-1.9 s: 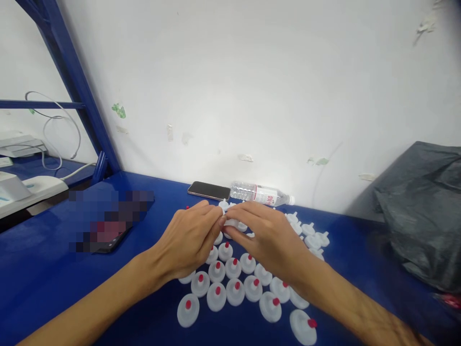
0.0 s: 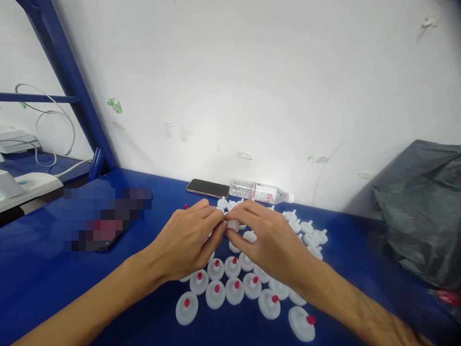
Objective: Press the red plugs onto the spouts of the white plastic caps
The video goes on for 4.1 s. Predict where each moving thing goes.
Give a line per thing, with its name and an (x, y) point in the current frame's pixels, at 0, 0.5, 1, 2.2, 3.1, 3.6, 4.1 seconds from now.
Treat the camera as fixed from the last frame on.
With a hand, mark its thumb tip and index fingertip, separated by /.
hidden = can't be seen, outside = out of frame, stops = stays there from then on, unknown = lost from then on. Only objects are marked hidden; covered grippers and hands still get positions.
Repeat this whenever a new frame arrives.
white plastic cap: (233, 225) (252, 210) (222, 248) hidden (221, 250) hidden hidden
white plastic cap: (208, 253) (208, 253) (208, 253) (227, 232) (227, 225) (218, 239) (208, 252)
left hand: (222, 224)/(216, 235) (194, 191)/(184, 207) (202, 210)/(203, 213) (221, 222)/(211, 230) (201, 205)/(199, 206) (200, 237)/(183, 246) (197, 222)/(180, 232)
right hand: (230, 229)/(222, 229) (248, 212)/(246, 210) (220, 246)/(222, 251) (218, 247)/(213, 229) (217, 232)/(220, 230) unknown

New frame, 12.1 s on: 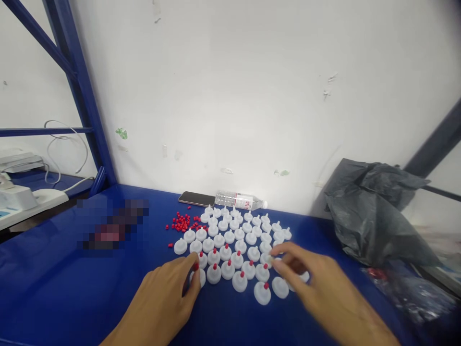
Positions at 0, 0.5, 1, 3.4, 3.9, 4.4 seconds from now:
white plastic cap: (200, 278) (218, 300) (306, 248) (301, 259) stops
white plastic cap: (262, 293) (262, 293) (262, 293) (231, 300) (300, 248) (289, 259)
right hand: (272, 264)/(268, 261) (207, 319)/(216, 277) (300, 248)/(298, 240) (228, 309)/(219, 285) (299, 243)/(295, 245) (298, 253)/(289, 252)

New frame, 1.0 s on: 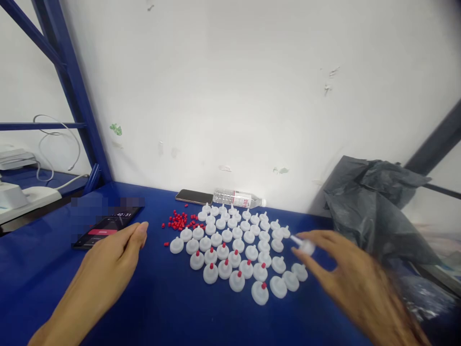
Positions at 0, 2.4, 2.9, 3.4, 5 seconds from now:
white plastic cap: (305, 247) (299, 258) stops
white plastic cap: (260, 293) (227, 301) (298, 247) (288, 258) (287, 258)
white plastic cap: (210, 274) (210, 274) (210, 274) (210, 274) (302, 245)
right hand: (299, 247)/(297, 238) (224, 310)/(215, 286) (297, 242)/(293, 244) (297, 252)/(288, 250) (300, 241)/(297, 241)

